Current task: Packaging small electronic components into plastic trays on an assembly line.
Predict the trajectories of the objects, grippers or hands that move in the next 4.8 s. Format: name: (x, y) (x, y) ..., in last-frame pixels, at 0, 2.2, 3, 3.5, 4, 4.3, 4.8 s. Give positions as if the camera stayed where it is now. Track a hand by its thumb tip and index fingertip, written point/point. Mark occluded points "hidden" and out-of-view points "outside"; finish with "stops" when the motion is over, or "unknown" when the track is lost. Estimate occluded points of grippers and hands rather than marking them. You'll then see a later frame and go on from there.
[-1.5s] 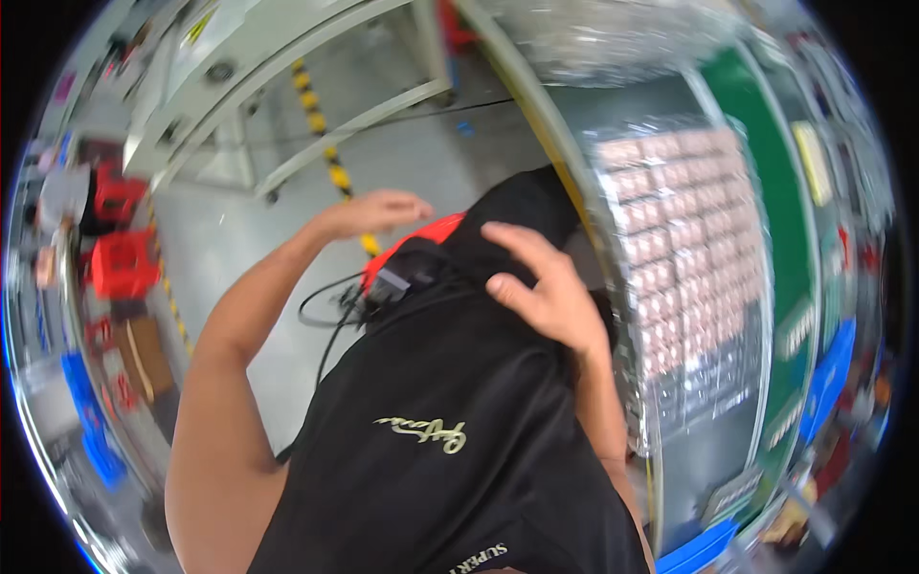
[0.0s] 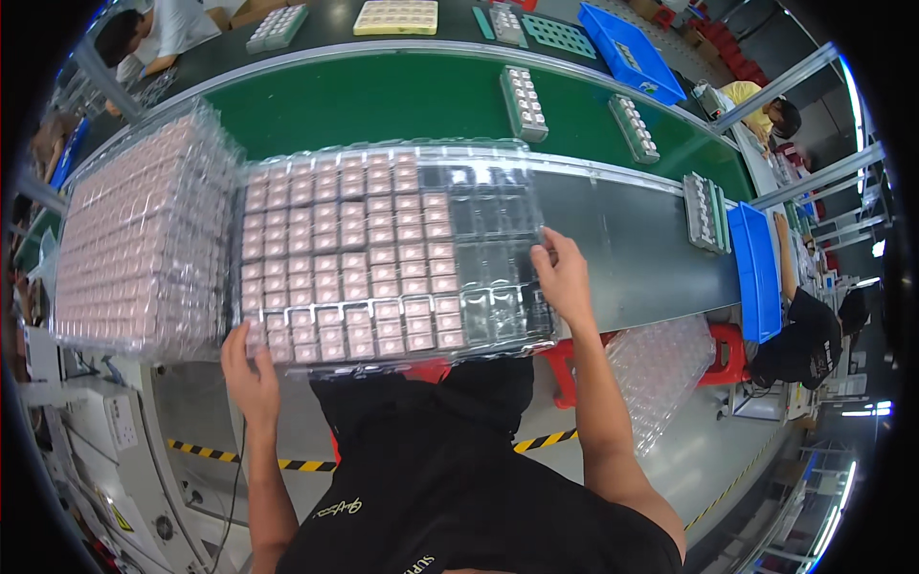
grey metal component fixture: (524, 103) (640, 241) (639, 226) stops
green retaining strip: (508, 103) (619, 239) (616, 219) (601, 212) (677, 241) (706, 204) (719, 193)
left hand: (257, 350)/(246, 325) (237, 347)/(230, 327) (243, 353)/(237, 332) (247, 353)/(242, 333) (239, 350)/(238, 329) (230, 360)/(229, 340) (228, 366)/(225, 348)
right hand: (537, 248)/(545, 232) (646, 241)/(642, 244) (625, 243)/(647, 237) (618, 238)/(633, 228) (678, 270)/(688, 250) (706, 230)/(718, 218) (704, 202)/(712, 198)

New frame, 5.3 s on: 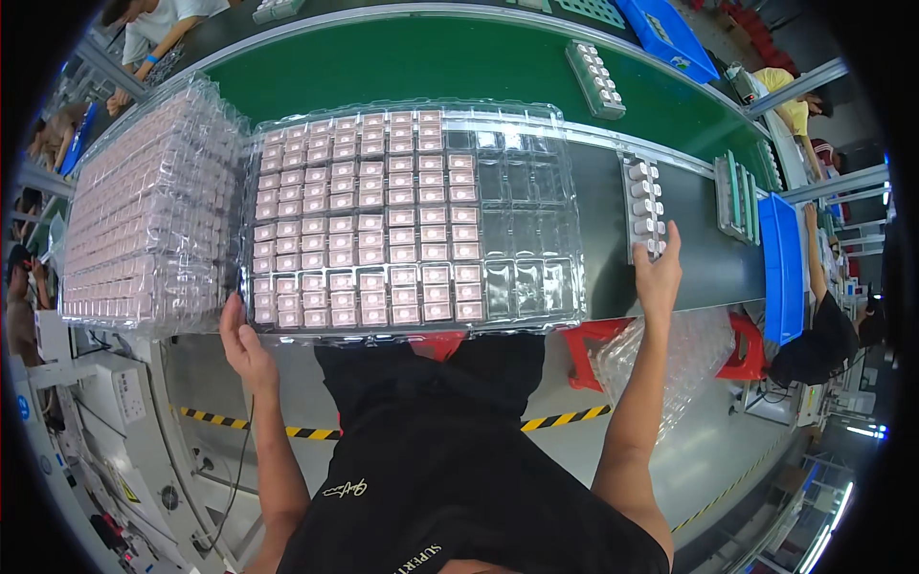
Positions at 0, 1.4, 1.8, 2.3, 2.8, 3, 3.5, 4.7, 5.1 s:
grey metal component fixture: (645, 208) (630, 227) stops
small pink component: hidden (619, 269) (617, 250) (571, 300) (544, 293) (565, 302) (492, 212) (466, 128) (466, 130)
small pink component: hidden (638, 253) (667, 266) (632, 372) (612, 316) (603, 294) (495, 216) (527, 211) (553, 214)
left hand: (240, 326)/(231, 298) (621, 270)/(619, 259) (612, 263)/(617, 242) (577, 283)/(581, 281) (542, 293)/(554, 279) (552, 302)/(570, 283) (477, 223)/(490, 212) (457, 131)/(457, 129) (469, 119)/(462, 119)
right hand: (641, 245)/(672, 223) (630, 251)/(628, 248) (675, 262)/(666, 255) (639, 344)/(617, 329) (585, 296)/(563, 294) (587, 284)/(572, 287) (514, 181)/(512, 202) (524, 219)/(530, 191) (539, 222)/(547, 194)

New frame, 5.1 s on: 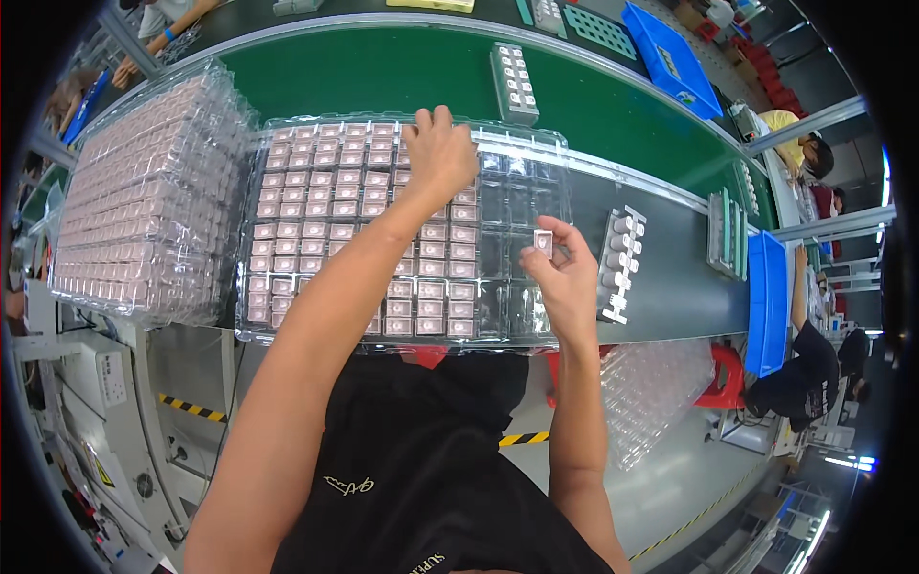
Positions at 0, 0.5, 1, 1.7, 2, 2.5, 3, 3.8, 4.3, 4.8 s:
small pink component: (543, 243) (498, 145) (471, 134) stops
small pink component: hidden hidden hidden hidden hidden (618, 273) (583, 285) (490, 317) (488, 324) (489, 327)
left hand: (465, 144)/(458, 144) (443, 160)/(437, 155) (335, 279)/(338, 271) (364, 298)/(372, 293) (392, 311)/(399, 305) (369, 299)/(374, 292) (340, 298)/(347, 291) (367, 303)/(374, 296) (469, 309)/(472, 303) (491, 356)/(492, 324)
right hand: (528, 250)/(537, 223) (495, 153)/(491, 134) (474, 141)/(470, 125) (634, 287)/(644, 286) (616, 286)/(632, 279) (610, 273)/(618, 267) (599, 295)/(604, 268) (498, 326)/(501, 308) (497, 332)/(502, 323) (617, 258)/(630, 250)

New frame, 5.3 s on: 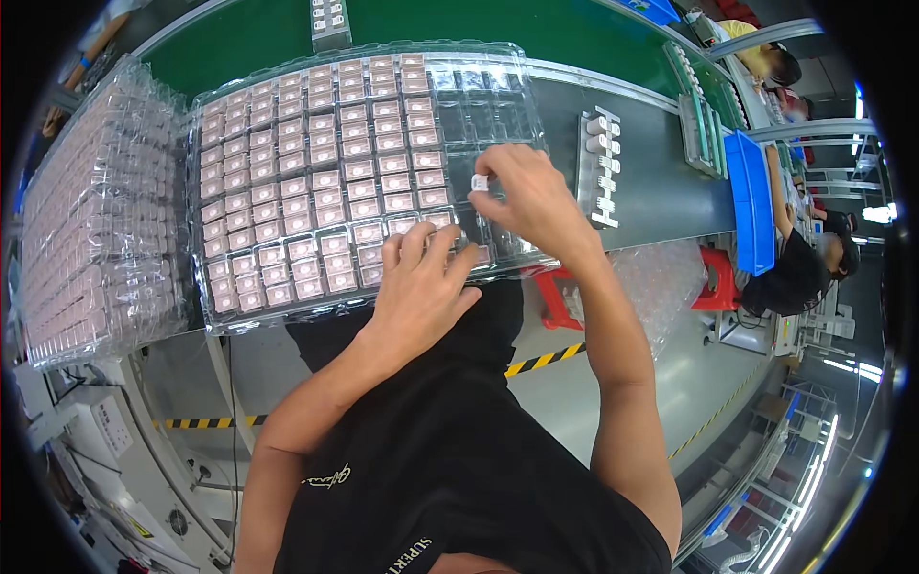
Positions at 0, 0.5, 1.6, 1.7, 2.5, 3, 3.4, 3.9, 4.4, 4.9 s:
metal component fixture with green strip: (329, 22) (329, 22) (329, 22) (329, 22) (329, 22) (329, 22) (329, 22) (329, 22) (329, 22) (228, 31)
small pink component: (480, 182) (476, 237) stops
small pink component: hidden hidden (480, 201) (470, 217) stops
small pink component: hidden hidden hidden hidden (620, 181) (634, 166) (462, 175) (463, 193) stops
small pink component: hidden hidden hidden hidden hidden hidden hidden hidden (626, 153) (520, 172)
left hand: (470, 293)/(470, 255) (446, 278)/(448, 245) (452, 292)/(454, 267) (453, 292)/(455, 268) (448, 288)/(452, 266) (451, 288)/(454, 266) (450, 290)/(453, 265) (444, 289)/(447, 262) (421, 217)/(419, 189) (242, 32)/(218, 21)
right hand: (482, 195)/(490, 174) (479, 248)/(480, 226) (485, 213)/(480, 188) (475, 229)/(470, 204) (619, 177)/(629, 175) (634, 161)/(627, 153) (476, 177)/(460, 162) (556, 130)/(563, 121) (630, 146)/(627, 146) (521, 177)/(525, 163)

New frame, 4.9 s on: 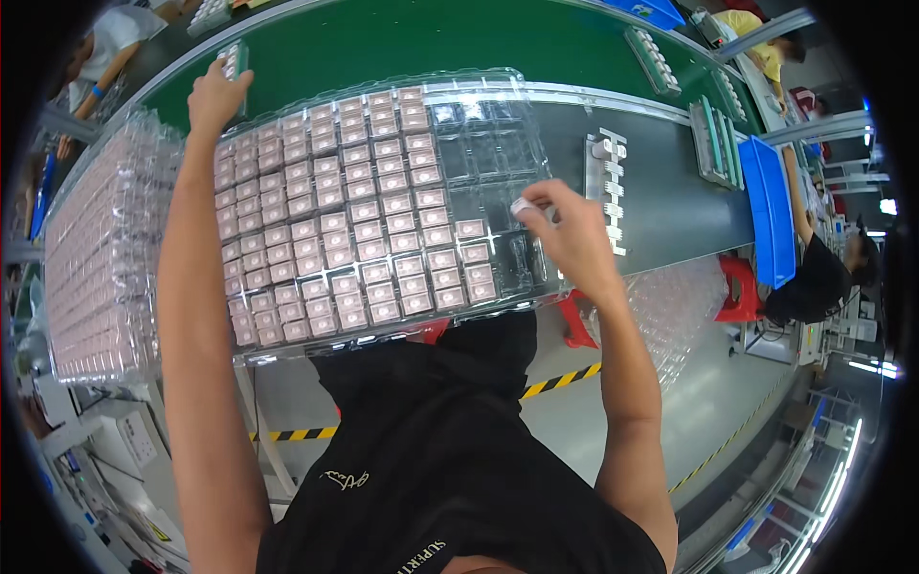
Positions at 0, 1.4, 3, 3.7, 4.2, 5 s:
metal component fixture with green strip: (233, 72) (246, 71) (662, 189) (661, 197) stops
small pink component: (521, 208) (459, 215) stops
small pink component: hidden hidden hidden (619, 148) (623, 154) (454, 193)
left hand: (247, 73)/(222, 61) (230, 50)/(213, 70) (416, 315)/(425, 291) (394, 332)/(397, 313) (412, 341)/(408, 312) (411, 338)/(410, 314)
right hand: (524, 211)/(529, 196) (283, 72)/(306, 50) (650, 213)/(681, 196) (616, 141)/(615, 149) (626, 146)/(621, 148) (468, 190)/(460, 182)

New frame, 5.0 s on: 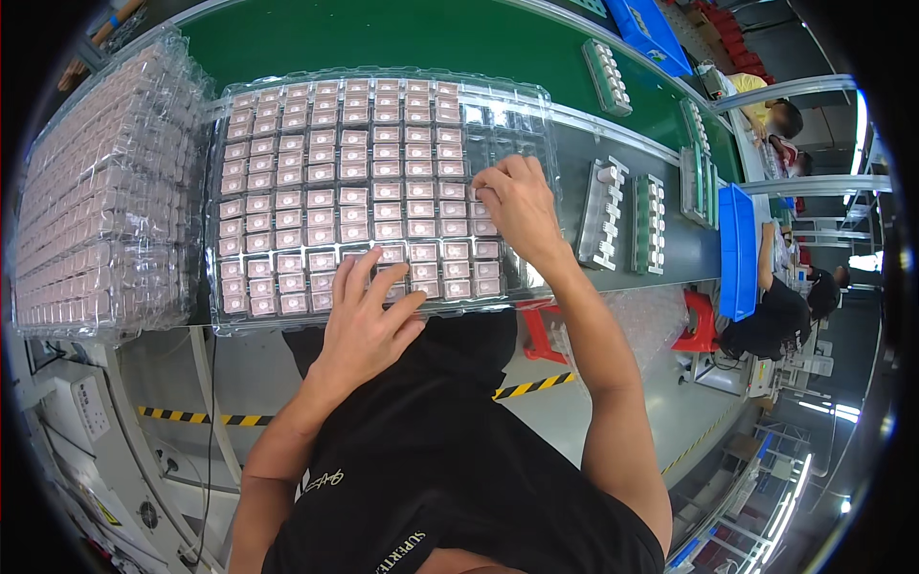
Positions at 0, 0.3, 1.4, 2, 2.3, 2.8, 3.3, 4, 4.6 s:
grey metal component fixture: (602, 212) (602, 212) (602, 212) (602, 212) (602, 212) (602, 212) (602, 210) (639, 208) (673, 174)
small pink component: (607, 175) (607, 175) (580, 177) (488, 157) (480, 166) stops
left hand: (415, 324)/(419, 299) (411, 323)/(414, 300) (412, 323)/(414, 299) (415, 323)/(416, 299) (413, 325)/(416, 300) (413, 322)/(417, 298) (403, 322)/(407, 298) (381, 322)/(392, 299) (371, 334)/(380, 307)
right hand: (488, 190)/(481, 182) (514, 177)/(510, 169) (576, 178)/(583, 159) (502, 167)/(468, 128) (495, 172)/(471, 139) (492, 168)/(483, 152) (582, 194)/(619, 175) (640, 217)/(659, 203) (665, 180)/(676, 172)

